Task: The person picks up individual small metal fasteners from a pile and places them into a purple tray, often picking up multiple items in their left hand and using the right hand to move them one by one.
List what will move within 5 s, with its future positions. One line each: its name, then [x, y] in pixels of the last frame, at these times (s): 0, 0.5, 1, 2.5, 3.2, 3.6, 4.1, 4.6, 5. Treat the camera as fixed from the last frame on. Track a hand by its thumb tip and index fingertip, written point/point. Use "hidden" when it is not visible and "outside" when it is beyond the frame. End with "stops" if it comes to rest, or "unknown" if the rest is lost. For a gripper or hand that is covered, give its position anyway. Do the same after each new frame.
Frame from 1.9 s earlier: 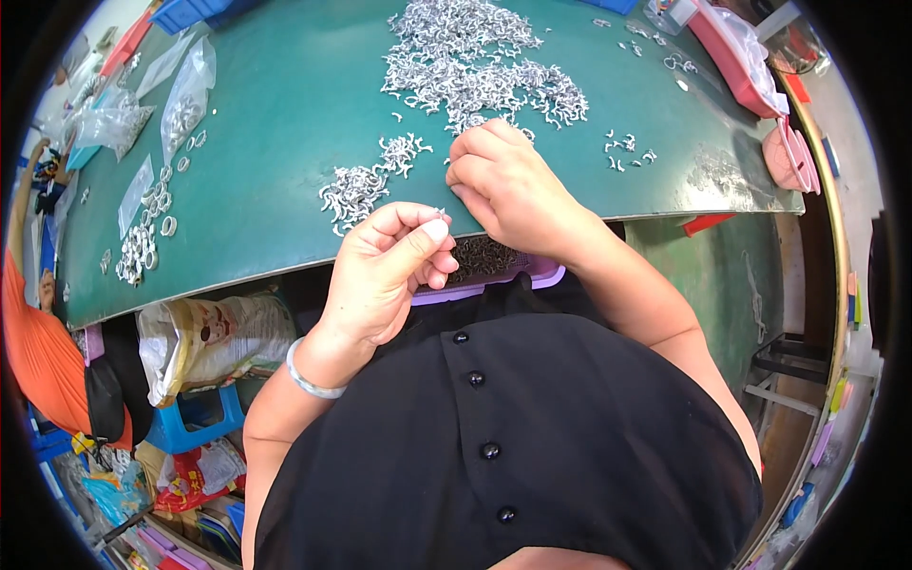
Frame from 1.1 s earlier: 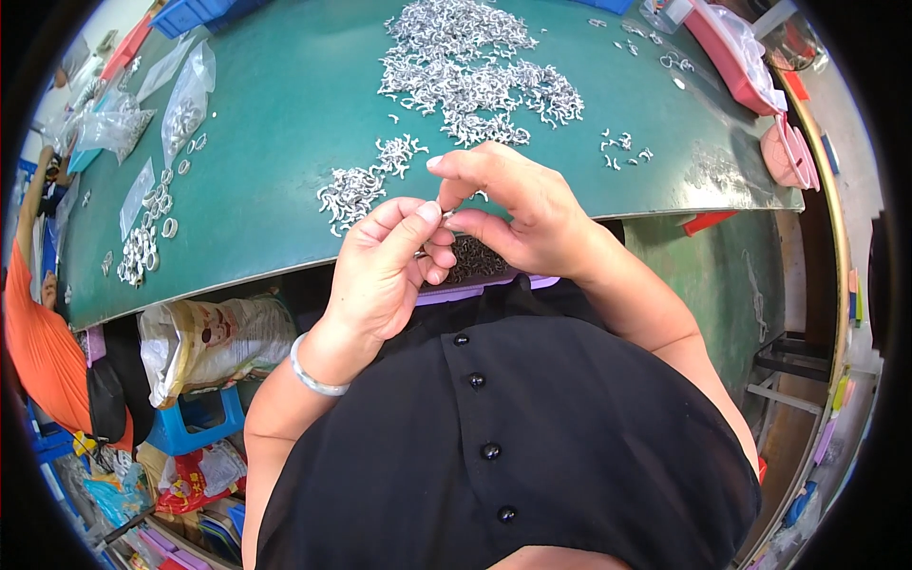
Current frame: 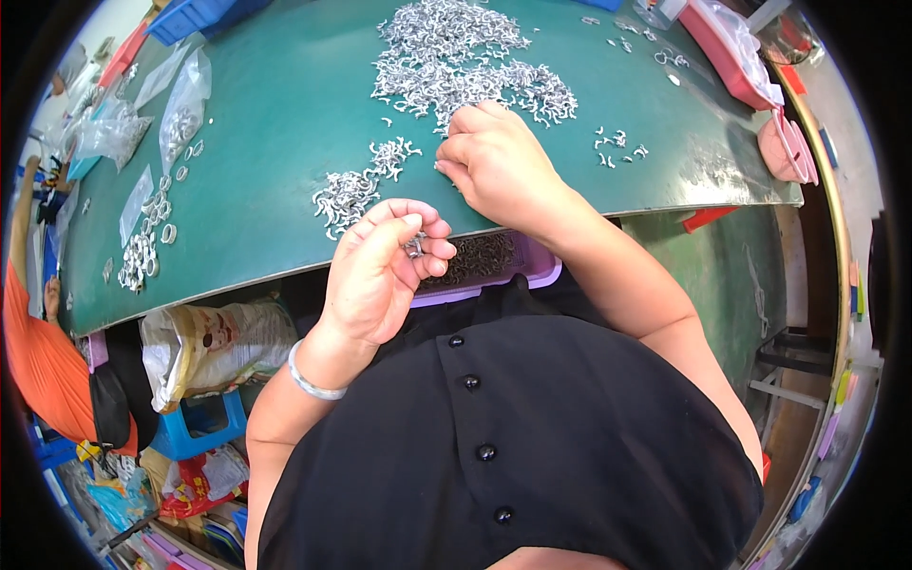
handful of small metal fasteners: [415, 247] [420, 249] [419, 249] [425, 246] [431, 245] [431, 254] [430, 257] [435, 241] [434, 243]
small curved metal fastener: [437, 167] [435, 204] hidden hidden hidden hidden hidden hidden hidden
small curved metal fastener: hidden hidden hidden hidden [456, 200] [455, 208] [457, 221] hidden hidden
left hand: [407, 215]/[425, 213] [415, 202]/[434, 209] [414, 210]/[435, 209] [425, 208]/[436, 215] [429, 201]/[447, 208] [440, 208]/[447, 217] [440, 212]/[447, 220] [432, 208]/[451, 202] [442, 198]/[451, 196]
right hand: [446, 163]/[449, 158] [451, 204]/[441, 193] [461, 184]/[461, 180] [479, 194]/[477, 192] [476, 201]/[465, 189] [492, 199]/[478, 181] [493, 197]/[487, 193] [478, 187]/[466, 162] [472, 201]/[452, 155]

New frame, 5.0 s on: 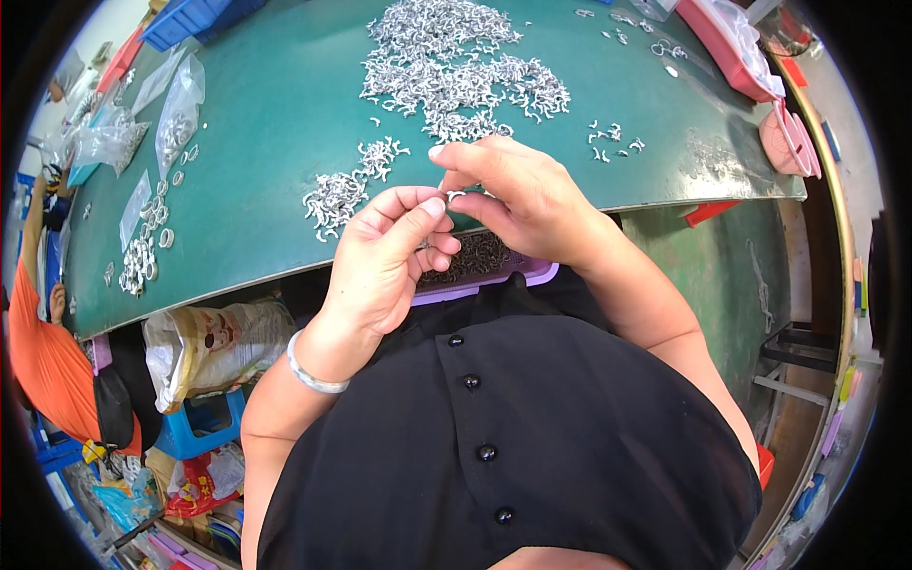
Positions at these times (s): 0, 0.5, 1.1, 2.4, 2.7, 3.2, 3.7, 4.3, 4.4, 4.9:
handful of small metal fasteners: [423, 244] hidden hidden [433, 244] [431, 246] [430, 236] [433, 247] [445, 261] [444, 260] [445, 249]
small curved metal fastener: [455, 194] [452, 196] [449, 199] [454, 202] [454, 201] [440, 211] hidden hidden hidden hidden
small curved metal fastener: hidden hidden hidden hidden hidden [487, 185] [483, 204] [470, 223] [467, 223] hidden
left hand: [430, 198]/[440, 196] [435, 191]/[442, 201] [438, 195]/[444, 205] [429, 198]/[447, 204] [437, 203]/[450, 206] [425, 205]/[433, 203] [426, 216]/[443, 209] [453, 214]/[468, 224] [452, 215]/[468, 223] [441, 211]/[460, 213]
right hand: [460, 200]/[437, 154] [454, 207]/[442, 164] [451, 207]/[435, 168] [473, 193]/[462, 129] [483, 180]/[473, 145] [493, 200]/[503, 191] [494, 200]/[498, 193] [498, 190]/[492, 182] [500, 184]/[496, 169] [494, 194]/[498, 186]

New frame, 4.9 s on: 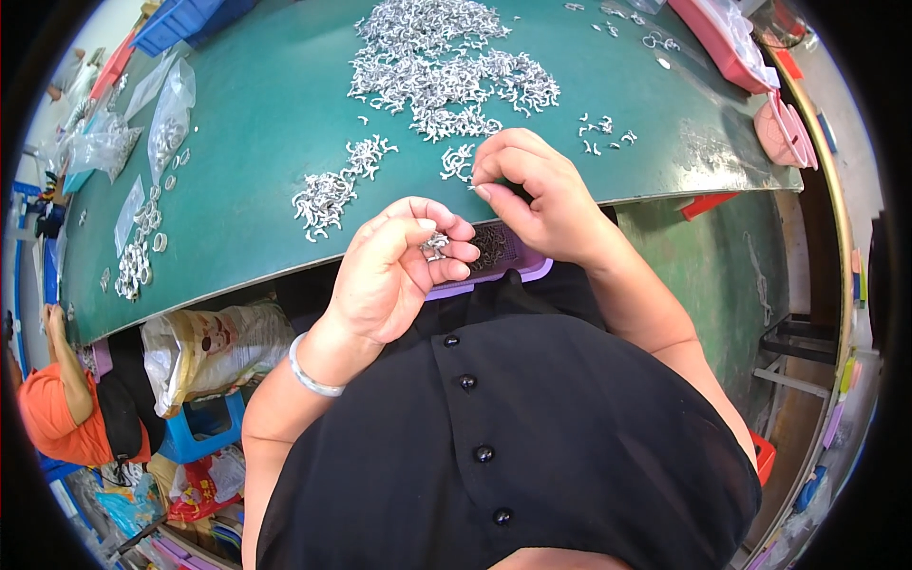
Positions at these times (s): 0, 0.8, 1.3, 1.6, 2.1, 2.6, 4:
small curved metal fastener: [472, 185] [460, 208] [454, 211] [450, 214] hidden hidden hidden
small curved metal fastener: hidden hidden hidden [472, 182] [481, 173] [478, 189] [460, 214]
left hand: [430, 208]/[450, 210] [435, 208]/[452, 213] [439, 211]/[449, 213] [432, 210]/[441, 212] [435, 211]/[444, 209] [443, 221]/[454, 202] [443, 228]/[454, 207]
right hand: [484, 190]/[488, 182] [473, 210]/[468, 172] [482, 200]/[474, 166] [488, 179]/[494, 172] [488, 172]/[492, 171] [489, 193]/[483, 179] [480, 223]/[471, 212]

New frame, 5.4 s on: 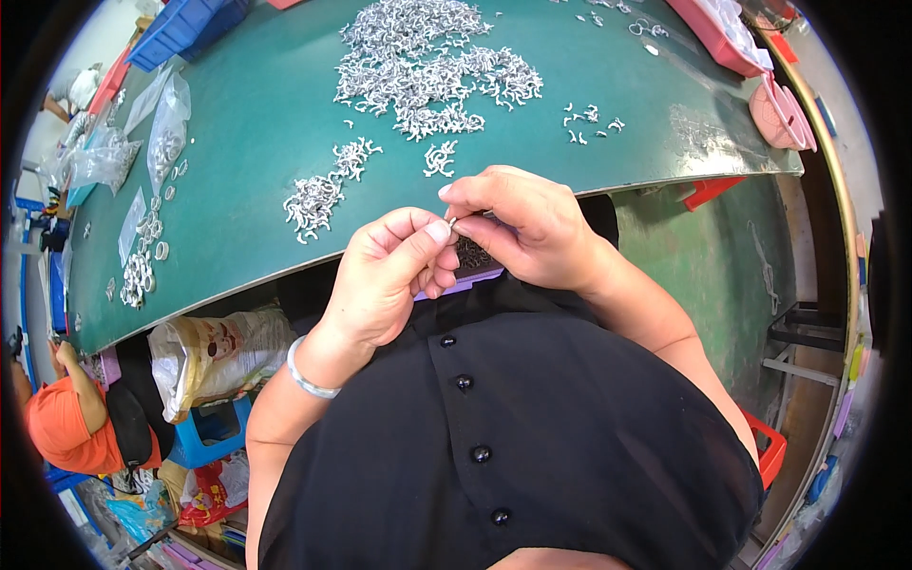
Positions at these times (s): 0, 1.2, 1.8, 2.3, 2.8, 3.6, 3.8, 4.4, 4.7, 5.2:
small curved metal fastener: hidden [448, 171] [439, 203] [442, 208] [432, 207] hidden hidden hidden hidden hidden
small curved metal fastener: hidden hidden hidden hidden [457, 178] [439, 209] [438, 207] [430, 219] [426, 224] [428, 229]
left hand: [432, 219]/[449, 234] [419, 223]/[423, 212] [419, 202]/[440, 208] [432, 216]/[438, 210] [416, 210]/[428, 213] [418, 203]/[432, 209] [415, 203]/[431, 211] [413, 208]/[420, 211] [413, 213]/[434, 198] [412, 213]/[439, 201]
right hand: [463, 225]/[448, 194] [456, 177]/[458, 171] [454, 202]/[453, 192] [469, 166]/[460, 153] [473, 176]/[469, 169] [461, 204]/[451, 193] [468, 160]/[462, 149] [480, 160]/[469, 152] [481, 166]/[473, 158] [477, 171]/[474, 164]

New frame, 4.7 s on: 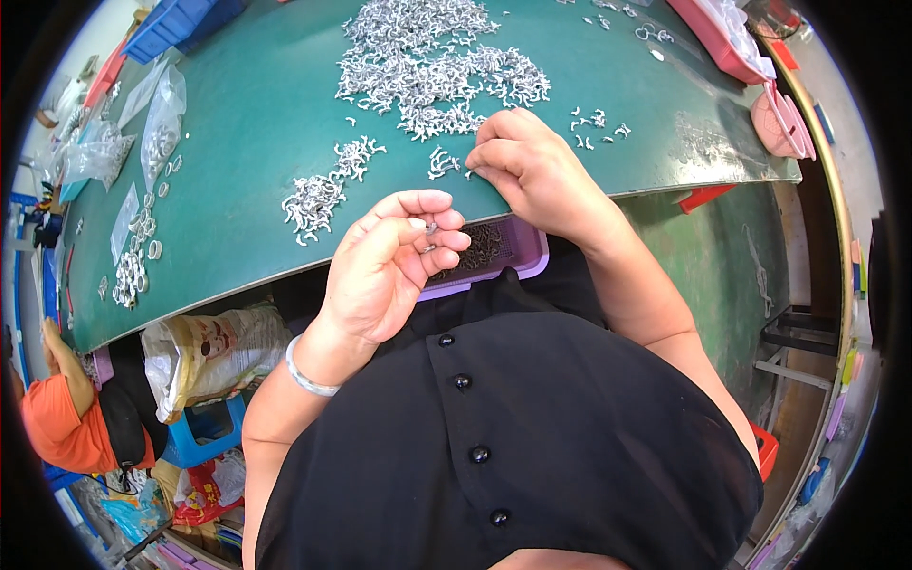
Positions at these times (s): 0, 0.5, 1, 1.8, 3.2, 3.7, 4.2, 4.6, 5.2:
handful of small metal fasteners: [428, 248] [429, 252] [430, 253] [432, 257] [430, 255] [441, 274] [442, 268] [436, 268] [433, 273]
small curved metal fastener: [469, 174] [467, 177] [455, 198] [450, 211] hidden hidden hidden hidden hidden
small curved metal fastener: hidden hidden hidden hidden [464, 185] [472, 195] [463, 219] [459, 221] [455, 233]
left hand: [417, 216]/[439, 201] [416, 216]/[444, 204] [422, 202]/[448, 205] [427, 212]/[448, 215] [419, 235]/[438, 217] [438, 243]/[462, 242] [433, 228]/[462, 226] [429, 221]/[458, 229] [437, 226]/[449, 236]
right hand: [485, 169]/[478, 160] [482, 174]/[479, 167] [470, 192]/[469, 187] [472, 161]/[454, 148] [477, 183]/[474, 171] [485, 190]/[484, 185] [479, 216]/[472, 187] [476, 218]/[468, 167] [494, 177]/[485, 163]

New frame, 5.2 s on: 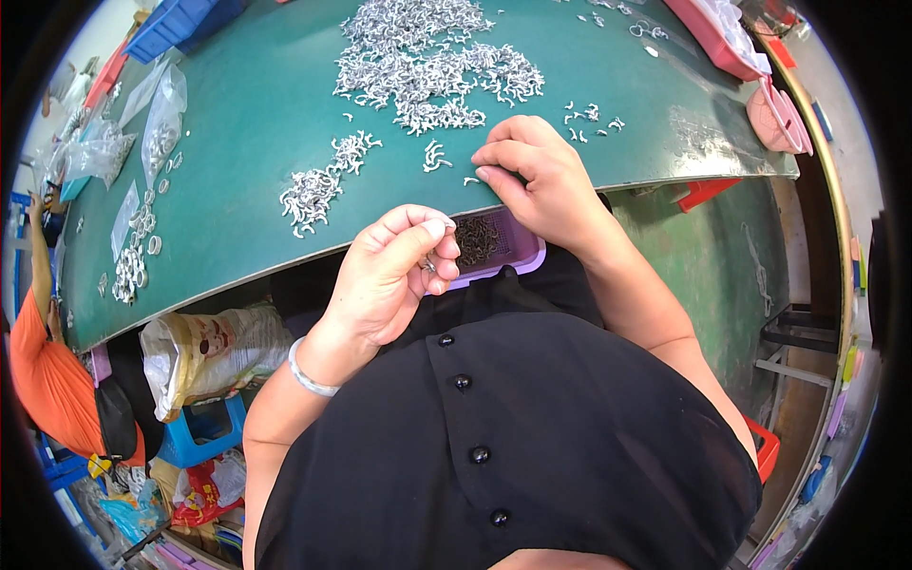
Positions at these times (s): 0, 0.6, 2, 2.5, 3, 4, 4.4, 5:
small curved metal fastener: hidden hidden [442, 166] [444, 202] hidden hidden hidden hidden
small curved metal fastener: hidden hidden hidden [430, 171] [435, 170] [435, 212] hidden hidden
left hand: [433, 217]/[445, 227] [425, 228]/[445, 217] [420, 225]/[447, 219] [410, 208]/[447, 210] [415, 218]/[431, 217] [416, 213]/[433, 219] [413, 218]/[428, 222] [414, 225]/[439, 218]
right hand: [489, 170]/[481, 156] [476, 188]/[481, 183] [457, 165]/[460, 157] [458, 202]/[460, 192] [452, 163]/[450, 154] [458, 179]/[456, 167] [461, 170]/[456, 162] [459, 184]/[460, 177]

